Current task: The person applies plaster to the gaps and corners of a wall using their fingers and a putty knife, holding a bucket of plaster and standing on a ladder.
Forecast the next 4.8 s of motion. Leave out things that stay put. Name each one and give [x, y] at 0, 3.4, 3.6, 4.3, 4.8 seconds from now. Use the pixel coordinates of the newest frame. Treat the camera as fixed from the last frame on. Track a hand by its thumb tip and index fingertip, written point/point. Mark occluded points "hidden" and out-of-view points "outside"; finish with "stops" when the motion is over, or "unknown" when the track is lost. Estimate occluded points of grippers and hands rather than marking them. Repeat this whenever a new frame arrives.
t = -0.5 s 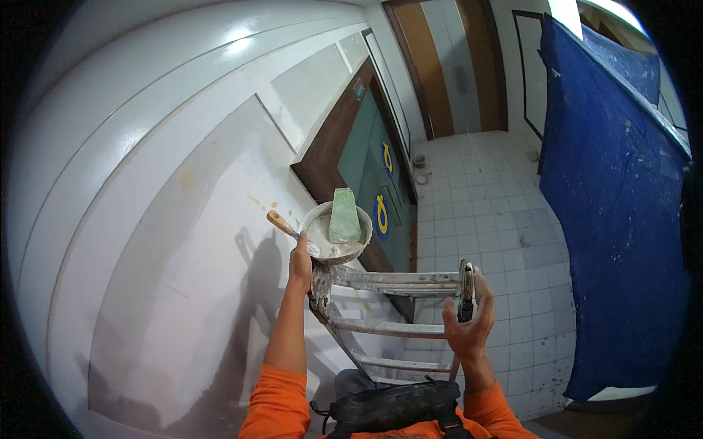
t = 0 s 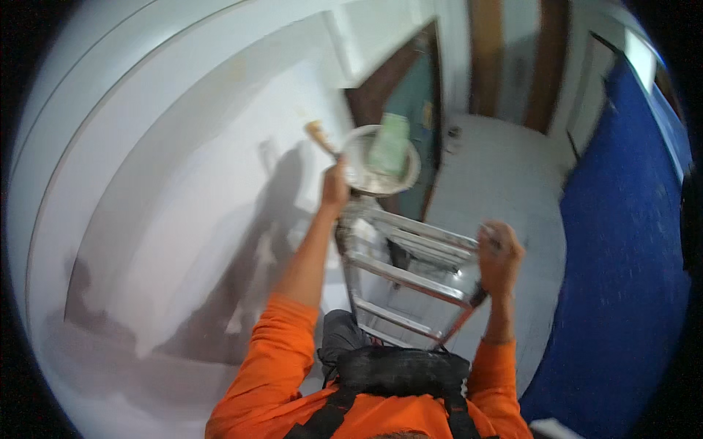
small white plaster bucket with green scraper inside: [378, 161] [314, 315] [320, 306] [328, 305] [325, 321]
putty knife with wooden handle: [328, 149] [275, 321] [282, 309] [290, 303] [282, 317]
left hand: [340, 156]/[357, 168] [280, 320]/[299, 312] [286, 312]/[307, 304] [295, 308]/[318, 305] [288, 322]/[305, 316]

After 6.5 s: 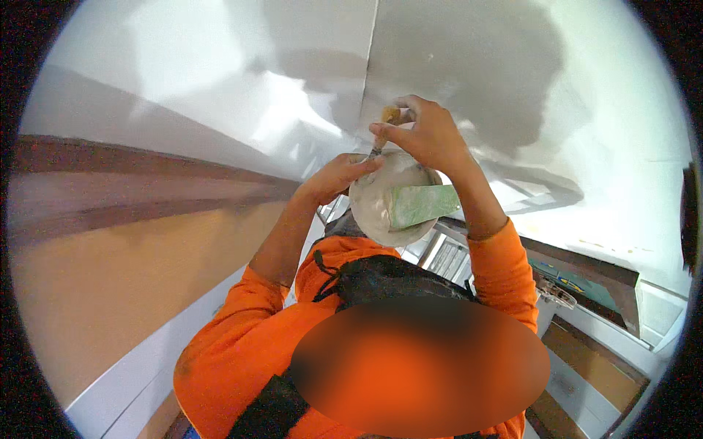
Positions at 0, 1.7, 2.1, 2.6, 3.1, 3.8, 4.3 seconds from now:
small white plaster bucket with green scraper inside: [394, 199] [388, 170] [368, 166] [305, 124] [295, 134] [298, 138] [294, 140]
putty knife with wooden handle: [382, 134] [398, 207] [418, 182] hidden hidden hidden hidden
left hand: [378, 158]/[380, 171] [350, 145]/[360, 160] [322, 141]/[339, 156] [256, 106]/[269, 121] [264, 100]/[272, 118] [266, 104]/[275, 125] [263, 105]/[273, 128]
right hand: [379, 128]/[396, 112] [414, 217]/[411, 202] [437, 186]/[439, 174] unknown

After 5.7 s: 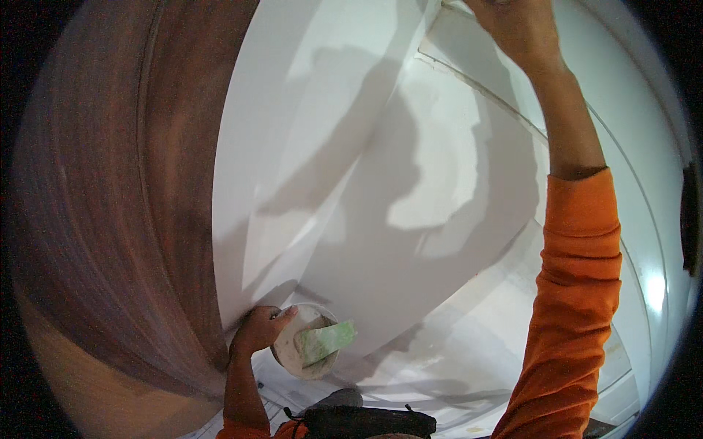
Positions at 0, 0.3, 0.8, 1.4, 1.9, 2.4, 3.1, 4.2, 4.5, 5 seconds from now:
small white plaster bucket with green scraper inside: [304, 340] [305, 340] [304, 340] [305, 341] [306, 341] [307, 340] [321, 379] [378, 414] [372, 399] [362, 383]
putty knife with wooden handle: hidden [474, 10] [468, 3] outside [456, 53] [452, 366] [423, 402] [425, 419] [447, 411] [407, 405]
left hand: [294, 311]/[285, 325] [294, 310]/[283, 326] [294, 311]/[283, 325] [295, 310]/[285, 325] [294, 309]/[284, 327] [294, 308]/[286, 325] [301, 355]/[305, 366] [361, 395]/[355, 404] [346, 382]/[350, 389] [329, 362]/[334, 363]
right hand: outside [444, 5]/outside outside outside [445, 48]/[438, 22] [440, 367]/[448, 361] [432, 404]/[431, 401] [431, 422]/[435, 417] [447, 407]/[449, 406] [409, 411]/[414, 398]

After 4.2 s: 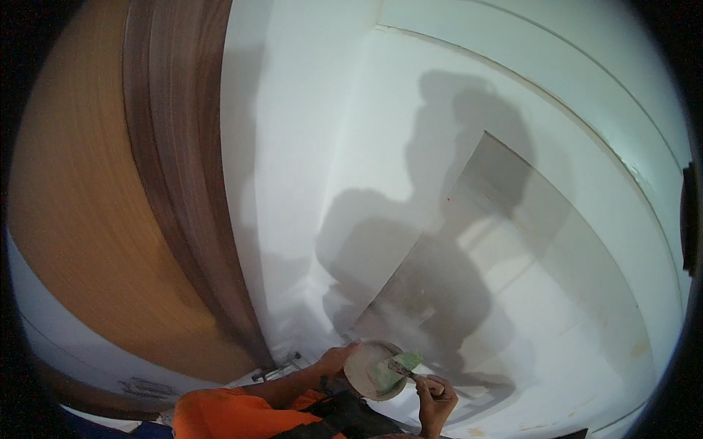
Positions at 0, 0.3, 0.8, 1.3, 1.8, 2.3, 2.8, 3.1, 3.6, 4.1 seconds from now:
small white plaster bucket with green scraper inside: [376, 370] [369, 349] [352, 318] [351, 315] [351, 313] [351, 312] [352, 314] [351, 315] [327, 287] [322, 279]
putty knife with wooden handle: [415, 376] [437, 369] [383, 340] [369, 337] [368, 342] [364, 338] [363, 343] [360, 344] [408, 307] [473, 142]
left hand: [359, 343]/[357, 357] [344, 323]/[351, 337] [321, 288]/[332, 297] [324, 285]/[334, 296] [329, 286]/[336, 298] [332, 284]/[336, 297] [326, 285]/[337, 298] [327, 285]/[336, 297] [307, 254]/[311, 270] [305, 245]/[310, 257]
right hand: [420, 382]/[426, 378] [437, 364]/[441, 364] [384, 347]/[392, 334] [367, 344]/[376, 332] [367, 352]/[371, 334] [362, 347]/[366, 334] [360, 350]/[363, 341] [364, 350]/[367, 343] [422, 316]/[424, 309] [509, 142]/[487, 155]

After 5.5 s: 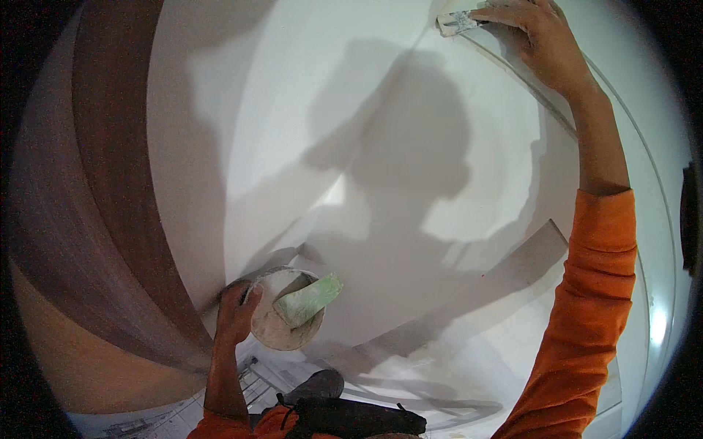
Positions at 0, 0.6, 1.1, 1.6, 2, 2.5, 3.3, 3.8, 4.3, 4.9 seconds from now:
putty knife with wooden handle: [479, 18] [475, 13] [477, 11] [480, 17] [474, 29] [479, 17] [472, 15] [469, 15] [470, 30] [474, 29]
right hand: [494, 22]/[479, 14] [495, 13]/[475, 15] [516, 4]/[488, 6] [512, 35]/[493, 24] [501, 49]/[478, 27] [514, 39]/[498, 29] [510, 33]/[490, 22] [499, 27]/[482, 15] [488, 43]/[476, 22] [491, 45]/[481, 22]

